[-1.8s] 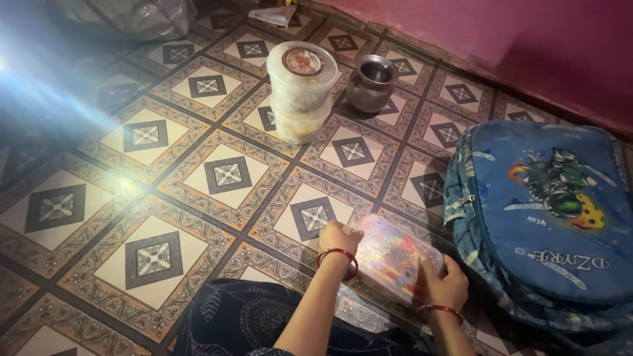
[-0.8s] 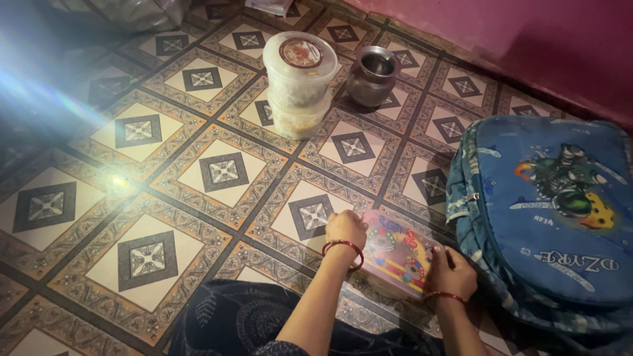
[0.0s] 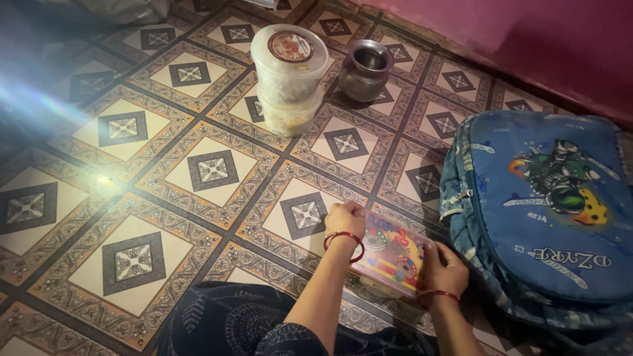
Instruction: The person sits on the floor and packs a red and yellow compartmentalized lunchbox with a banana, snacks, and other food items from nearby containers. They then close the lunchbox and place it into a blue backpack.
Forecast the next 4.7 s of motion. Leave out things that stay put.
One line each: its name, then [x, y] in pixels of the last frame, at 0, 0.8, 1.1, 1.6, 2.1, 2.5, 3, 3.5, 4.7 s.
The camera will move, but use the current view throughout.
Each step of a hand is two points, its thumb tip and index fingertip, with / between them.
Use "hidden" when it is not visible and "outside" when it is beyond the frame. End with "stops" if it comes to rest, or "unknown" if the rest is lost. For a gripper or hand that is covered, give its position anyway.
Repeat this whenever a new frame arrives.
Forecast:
clear lunchbox lid with colorful print: [392, 253] [391, 251] [397, 238] [398, 209] [402, 214] [401, 211] [401, 214] [403, 216] [416, 237]
left hand: [361, 213]/[360, 211] [361, 208]/[359, 206] [361, 202]/[358, 207] [354, 201]/[356, 208] [355, 203]/[357, 210] [354, 202]/[355, 210] [354, 203]/[356, 211] [355, 203]/[358, 211] [375, 199]/[373, 201]
right hand: [429, 244]/[429, 244] [430, 240]/[436, 238] [450, 231]/[444, 227] [401, 256]/[412, 250] [401, 251]/[414, 247] [406, 251]/[417, 244] [399, 263]/[407, 255] [391, 252]/[398, 242] [462, 247]/[453, 235]

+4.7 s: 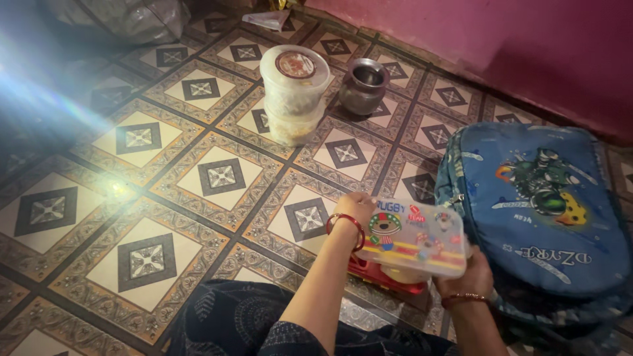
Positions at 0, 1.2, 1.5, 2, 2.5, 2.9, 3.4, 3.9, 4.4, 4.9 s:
clear lunchbox lid with colorful print: [411, 236] [385, 253] [385, 254] [394, 250] [383, 201] [369, 191] [354, 191] [368, 212] [396, 253] [385, 251]
small yellow banana: hidden hidden hidden hidden [391, 251] [392, 247] [386, 210] [378, 209] [371, 208] [371, 208]
left hand: [373, 201]/[371, 203] [359, 218]/[351, 212] [358, 219]/[353, 209] [364, 218]/[350, 210] [333, 191]/[337, 201] [324, 193]/[332, 198] [309, 195]/[317, 199] [321, 193]/[323, 197] [373, 215]/[360, 208] [359, 218]/[352, 212]
right hand: [454, 245]/[446, 235] [423, 249]/[421, 243] [424, 249]/[422, 240] [432, 243]/[436, 235] [393, 262]/[400, 250] [382, 257]/[395, 241] [378, 212]/[379, 203] [406, 198]/[402, 193] [431, 247]/[432, 243] [420, 238]/[425, 237]

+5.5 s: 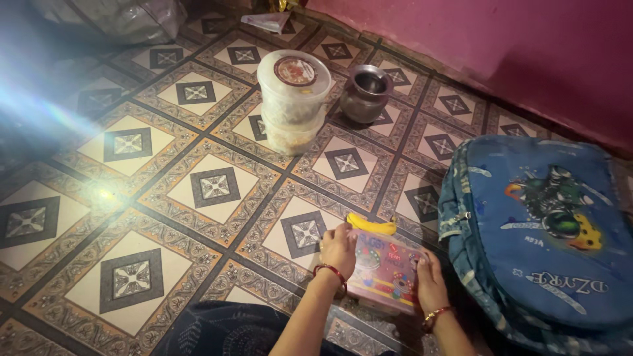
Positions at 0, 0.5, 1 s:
left hand: [355, 236]/[348, 224] [358, 243]/[352, 223] [354, 244]/[335, 247]
right hand: [422, 259]/[421, 248] [420, 262]/[423, 249] [389, 267]/[395, 245]

